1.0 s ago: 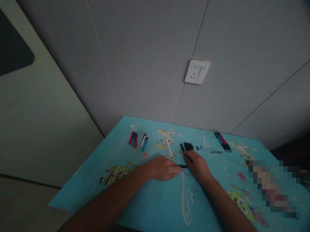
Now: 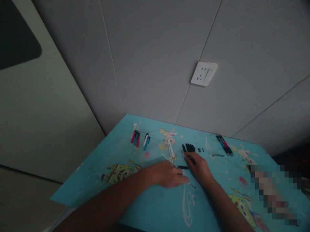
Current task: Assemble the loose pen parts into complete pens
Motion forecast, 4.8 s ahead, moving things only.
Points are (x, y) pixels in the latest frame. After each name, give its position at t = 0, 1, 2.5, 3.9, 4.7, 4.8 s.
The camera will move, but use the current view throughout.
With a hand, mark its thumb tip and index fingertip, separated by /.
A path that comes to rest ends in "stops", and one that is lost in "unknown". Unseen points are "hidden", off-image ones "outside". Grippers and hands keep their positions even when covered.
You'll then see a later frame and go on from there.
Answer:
teal pen with black grip: (181, 167) (182, 168) (184, 160) (179, 164) (181, 163) (182, 164)
left hand: (181, 183)/(186, 182) (175, 169)/(181, 166) (172, 162)/(178, 159) (173, 166)/(177, 163) (176, 166)/(179, 163) (177, 166)/(180, 163)
right hand: (188, 158)/(184, 155) (188, 171)/(185, 166) (193, 165)/(190, 163) (189, 168)/(187, 168) (188, 169)/(186, 167) (189, 167)/(187, 170)

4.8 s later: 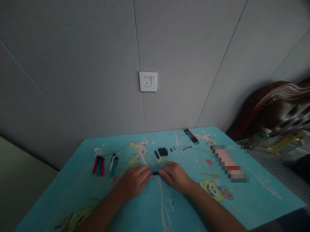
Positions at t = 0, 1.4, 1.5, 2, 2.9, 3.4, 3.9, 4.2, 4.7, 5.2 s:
teal pen with black grip: (154, 173) (149, 166) (147, 164) (142, 159) (146, 156) (147, 157) (149, 158) stops
left hand: (150, 177)/(153, 172) (144, 163)/(145, 157) (141, 161)/(142, 154) (134, 156)/(134, 149) (137, 157)/(136, 154) (139, 158)/(138, 155) (140, 160)/(138, 157) (142, 162)/(140, 159) (140, 161)/(139, 157) (139, 159)/(138, 156)
right hand: (160, 173)/(161, 176) (159, 174)/(157, 174) (163, 168)/(161, 166) (185, 151)/(183, 147) (167, 158)/(166, 157) (167, 159)/(166, 157) (166, 160)/(164, 159) (169, 157)/(166, 165) (166, 163)/(164, 170) (164, 167)/(163, 173)

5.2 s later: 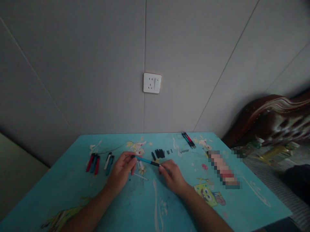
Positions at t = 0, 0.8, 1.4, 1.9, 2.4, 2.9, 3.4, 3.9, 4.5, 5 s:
teal pen with black grip: (146, 160) (144, 161) (141, 163) (141, 169) (165, 151) (188, 136) (195, 138) (192, 138) (190, 139) (190, 139)
left hand: (136, 159)/(135, 155) (134, 159)/(133, 154) (132, 158)/(127, 149) unknown
right hand: (161, 169)/(159, 175) (159, 170)/(157, 171) (149, 181)/(146, 183) (148, 184)/(144, 179) (166, 163)/(162, 158) (188, 148)/(187, 143) (199, 142)/(198, 144) (198, 140)/(197, 139) (159, 161)/(158, 157) (157, 159)/(156, 158)

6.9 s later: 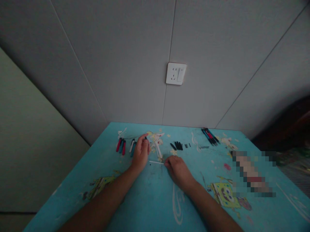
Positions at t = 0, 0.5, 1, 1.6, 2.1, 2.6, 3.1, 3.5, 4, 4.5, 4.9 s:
black pen grip section: (146, 139) (158, 146) (163, 152) hidden hidden hidden hidden hidden hidden hidden (166, 154)
white ink refill: (157, 162) (190, 139) (186, 139) (166, 150) (166, 151) (179, 145) (177, 149) (176, 149) (177, 150) (176, 153) (185, 148)
left hand: (148, 141)/(149, 135) (159, 150)/(160, 144) (163, 152)/(165, 146) (167, 156)/(169, 156) (167, 156)/(168, 156) (167, 158)/(167, 159) (170, 162)/(168, 164) (171, 163)/(168, 164) (170, 161)/(169, 161) (169, 159)/(167, 158) (168, 158)/(169, 151)
right hand: (167, 164)/(166, 166) (194, 147)/(193, 144) (190, 144)/(190, 145) (171, 157)/(169, 156) (170, 156)/(169, 156) (178, 151)/(176, 149) (176, 154)/(175, 153) (175, 154)/(174, 152) (176, 154)/(176, 153) (172, 157)/(172, 156) (180, 151)/(181, 151)

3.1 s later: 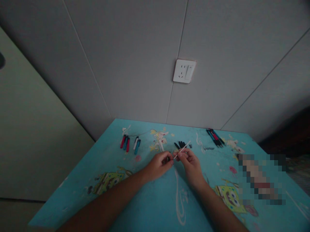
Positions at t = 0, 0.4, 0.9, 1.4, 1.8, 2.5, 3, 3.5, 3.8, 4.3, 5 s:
black pen grip section: hidden hidden hidden hidden (170, 153) (169, 158) (170, 157) (168, 154) (168, 154) (167, 152) (162, 147)
white ink refill: (182, 150) (181, 149) (182, 150) (181, 153) (191, 148) (192, 148) (184, 155) (175, 157) (173, 159) (173, 158) (168, 158)
left hand: (174, 162)/(172, 163) (175, 163)/(172, 164) (174, 160)/(173, 160) (173, 159)/(171, 157) (172, 158)/(173, 150) (174, 161)/(172, 157) (173, 160)/(172, 156) (171, 158)/(171, 154) (169, 155)/(172, 154) (169, 153)/(171, 154) (166, 148)/(167, 149)
right hand: (180, 154)/(180, 153) (179, 154)/(179, 152) (180, 154)/(180, 153) (176, 157)/(177, 155) (185, 152)/(186, 151) (185, 152)/(187, 150) (179, 157)/(178, 156) (177, 158)/(177, 160) (175, 160)/(175, 156) (174, 159)/(174, 150) (180, 154)/(176, 152)

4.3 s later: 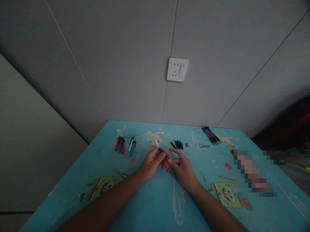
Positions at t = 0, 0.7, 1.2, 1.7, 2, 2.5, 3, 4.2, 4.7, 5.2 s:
black pen grip section: (162, 152) (157, 147) (140, 135) (117, 129) (114, 129) (122, 131) (113, 130) (151, 138) (137, 133) (142, 136)
white ink refill: (169, 159) (164, 159) (146, 145) (128, 133) (125, 132) (131, 134) (121, 136) hidden hidden hidden
teal pen barrel: (133, 148) (133, 148) (133, 148) (133, 148) (133, 148) (133, 147) (132, 145) (159, 141) (144, 134) (149, 138)
left hand: (164, 153)/(167, 155) (161, 148)/(163, 149) (143, 135)/(143, 137) (119, 127)/(121, 129) (117, 127)/(119, 129) (124, 129)/(125, 130) (113, 127)/(118, 129) (148, 139)/(151, 142) (135, 132)/(136, 137) (140, 136)/(141, 141)
right hand: (169, 160)/(169, 150) (176, 154)/(172, 152) (178, 153)/(175, 148) (153, 157)/(147, 152) (137, 150)/(134, 146) (157, 150)/(154, 145) (130, 158)/(129, 155) (161, 145)/(162, 142) (153, 149)/(153, 150) (157, 148)/(154, 147)

